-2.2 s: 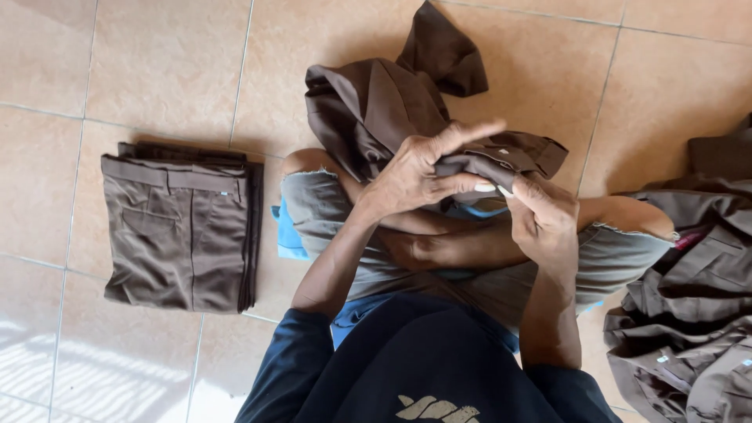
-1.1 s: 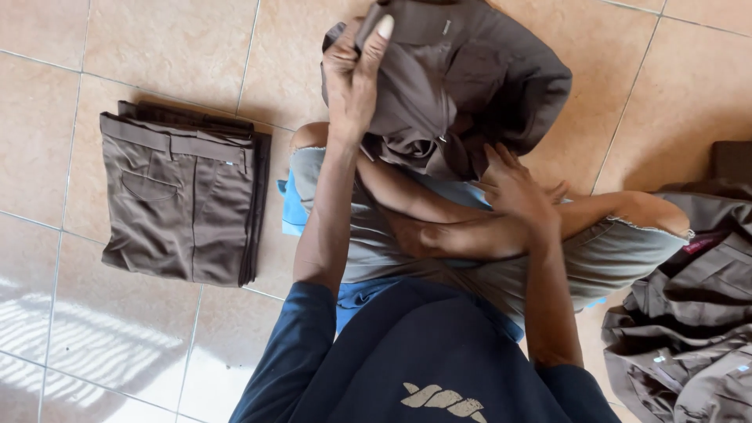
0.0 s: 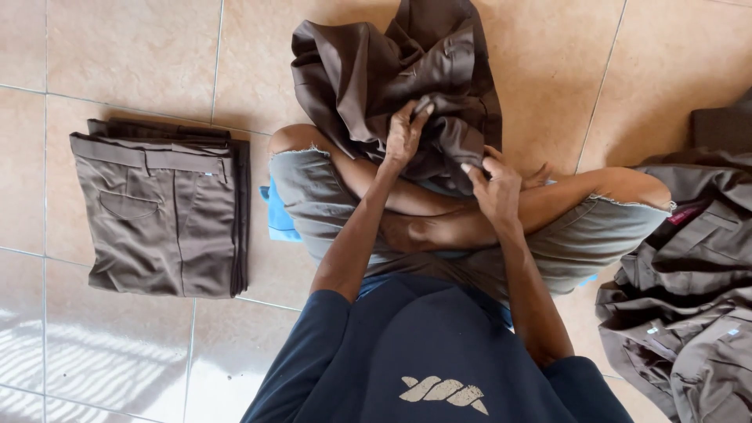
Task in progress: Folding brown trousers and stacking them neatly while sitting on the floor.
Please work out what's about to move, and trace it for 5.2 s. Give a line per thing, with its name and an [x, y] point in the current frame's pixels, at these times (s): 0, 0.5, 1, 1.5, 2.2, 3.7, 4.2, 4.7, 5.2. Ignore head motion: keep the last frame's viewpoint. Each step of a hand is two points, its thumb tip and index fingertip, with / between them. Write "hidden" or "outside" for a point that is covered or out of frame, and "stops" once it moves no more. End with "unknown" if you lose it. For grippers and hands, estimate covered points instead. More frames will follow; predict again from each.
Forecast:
brown trousers: [405, 82] [405, 98] [382, 96] [390, 99] [459, 35] [430, 48] [439, 62] [438, 68] [443, 72]
left hand: [432, 107]/[432, 105] [481, 127]/[493, 126] [474, 136]/[475, 122] [527, 124]/[518, 102] [349, 90]/[344, 97] [281, 73]/[284, 75] [276, 71]/[278, 75] [258, 70]/[260, 75] [377, 102]/[343, 66]
right hand: [467, 166]/[478, 168] [511, 155]/[508, 147] [490, 129]/[491, 122] [330, 142]/[354, 94] [513, 120]/[525, 98] [464, 81]/[458, 81] [470, 125]/[472, 114] [486, 133]/[490, 130] [483, 115]/[486, 115]

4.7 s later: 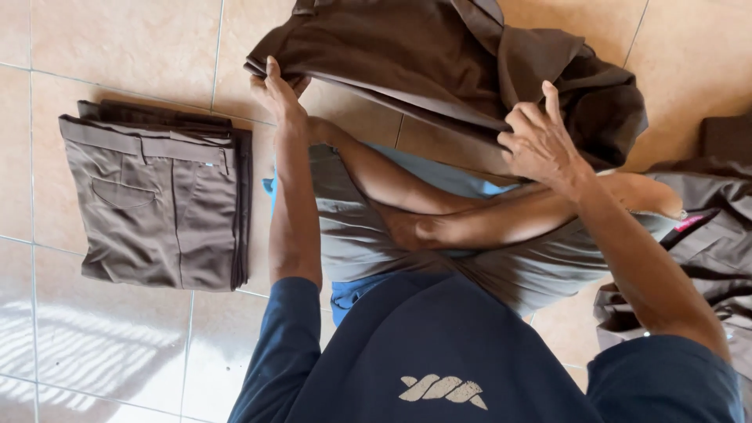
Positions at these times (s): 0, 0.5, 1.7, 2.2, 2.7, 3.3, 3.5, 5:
brown trousers: [458, 68] [464, 73] [424, 69] outside [444, 38] [435, 51] [423, 59] [414, 34]
left hand: [264, 59]/[266, 64] [391, 101]/[358, 62] [338, 15]/outside outside [336, 90]/[338, 90] [356, 101]/[350, 77] [345, 102]/[339, 97] outside
right hand: [505, 140]/[509, 138] [503, 122]/[506, 122] [448, 158]/[446, 153] [621, 34]/[631, 12] [534, 124]/[531, 121] [490, 126]/[512, 95] [482, 129]/[493, 117] [688, 9]/outside

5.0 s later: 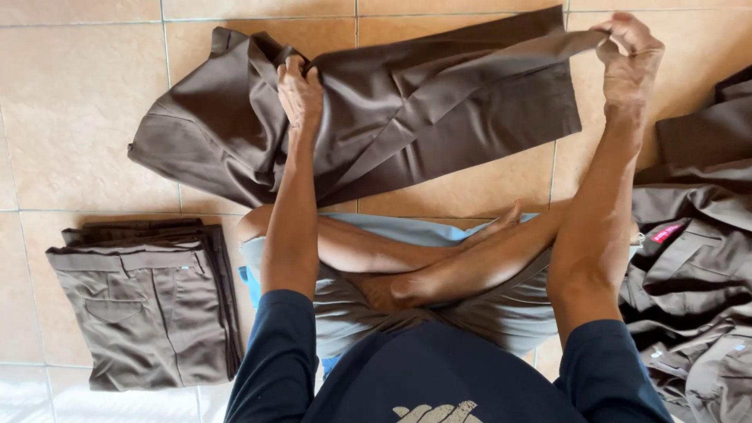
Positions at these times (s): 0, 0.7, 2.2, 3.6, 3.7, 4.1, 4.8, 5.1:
brown trousers: [353, 112] [362, 110] [334, 125] [340, 113] [339, 116] [334, 121] [336, 117] [337, 111]
left hand: [315, 72]/[305, 64] [390, 172]/[396, 162] [358, 178]/[343, 149] [387, 163]/[367, 131] [387, 161]/[365, 133] [370, 143]/[358, 126] [367, 114]/[350, 87] [336, 117]/[320, 99]
right hand: [595, 46]/[596, 27] [575, 70]/[585, 46] [538, 129]/[546, 136] [387, 158]/[390, 126] [411, 141]/[415, 110] [544, 103]/[562, 96] [551, 99]/[563, 110] [545, 111]/[551, 112]

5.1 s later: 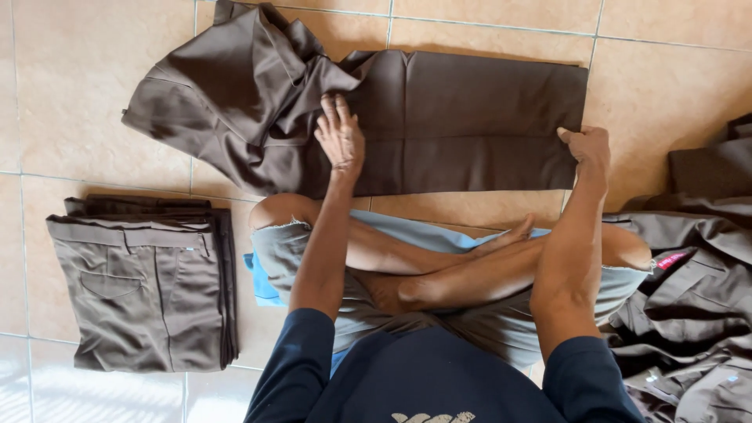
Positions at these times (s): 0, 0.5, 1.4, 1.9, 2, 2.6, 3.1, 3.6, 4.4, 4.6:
brown trousers: [358, 112] [361, 116] [362, 111] [357, 125] [359, 125] [388, 129] [390, 161] [372, 141] [386, 129] [382, 130]
left hand: [357, 118]/[343, 99] [353, 116]/[344, 117] [366, 129]/[360, 109] [394, 162]/[396, 146] [393, 168]/[397, 148] [422, 174]/[421, 152] [517, 219]/[514, 198] [523, 229]/[509, 221] [403, 161]/[383, 136] [405, 169]/[399, 146]
right hand: [563, 135]/[569, 136] [573, 135]/[576, 134] [436, 159]/[436, 127] [557, 137]/[576, 137] [559, 136]/[573, 142] [640, 121]/[646, 116] [537, 117]/[555, 123] [519, 146]/[541, 145] [484, 154]/[518, 129] [409, 180]/[428, 148]

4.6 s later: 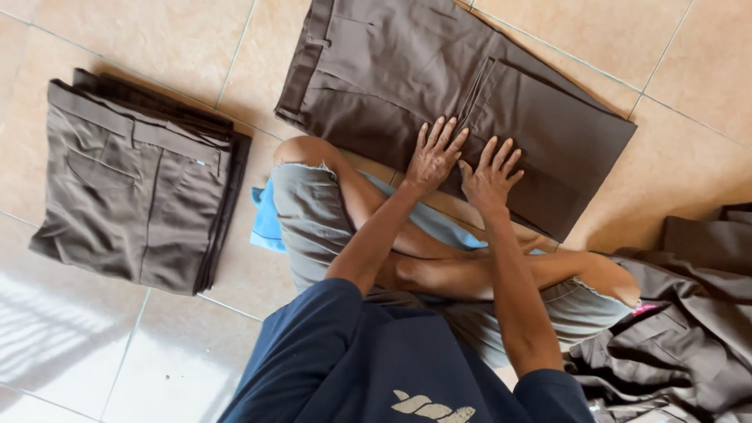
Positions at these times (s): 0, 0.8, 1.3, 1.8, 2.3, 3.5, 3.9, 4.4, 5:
brown trousers: [458, 106] [465, 98] [460, 96] [469, 103] [470, 102] [459, 93] [450, 98] [471, 95] [465, 99]
left hand: [461, 152]/[468, 127] [455, 157]/[459, 129] [450, 158]/[456, 131] [465, 150]/[478, 126] [466, 149]/[476, 123] [455, 139]/[460, 111] [442, 139]/[450, 113] [426, 134]/[430, 102] [422, 131]/[431, 99]
right hand: [462, 163]/[494, 140] [465, 164]/[490, 137] [470, 168]/[490, 139] [500, 148]/[519, 127] [563, 149]/[596, 138] [465, 144]/[484, 123] [511, 142]/[517, 127] [455, 148]/[479, 126] [445, 136]/[467, 112]

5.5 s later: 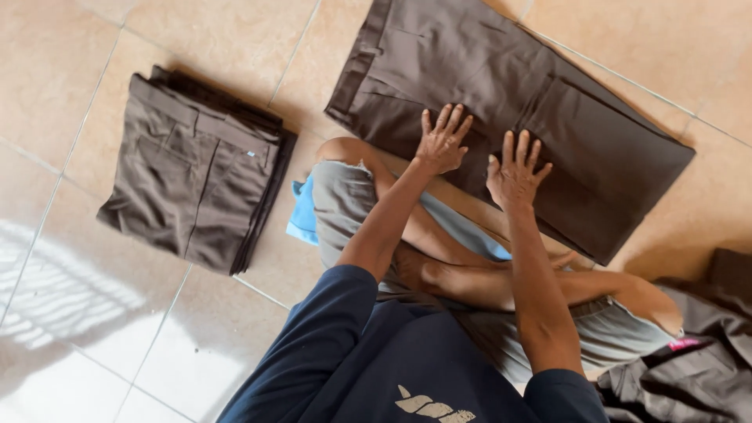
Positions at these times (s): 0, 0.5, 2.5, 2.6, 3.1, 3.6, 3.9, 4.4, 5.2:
brown trousers: [508, 115] [511, 119] [586, 183] [591, 178] [577, 140] [522, 112] [521, 115] [522, 117] [506, 114]
left hand: [464, 150]/[471, 118] [411, 87]/[415, 83] [604, 127]/[581, 95] [556, 127]/[526, 99] [507, 114]/[489, 103] [451, 165]/[437, 158] [416, 116]/[408, 116] [416, 127]/[402, 123] [454, 168]/[439, 166]
right hand: [493, 159]/[512, 134] [493, 159]/[518, 138] [510, 188]/[505, 168] [504, 186]/[500, 171] [576, 199]/[547, 196] [548, 185]/[558, 193] [518, 209]/[527, 216] [536, 212]/[536, 219] [525, 206]/[529, 210]

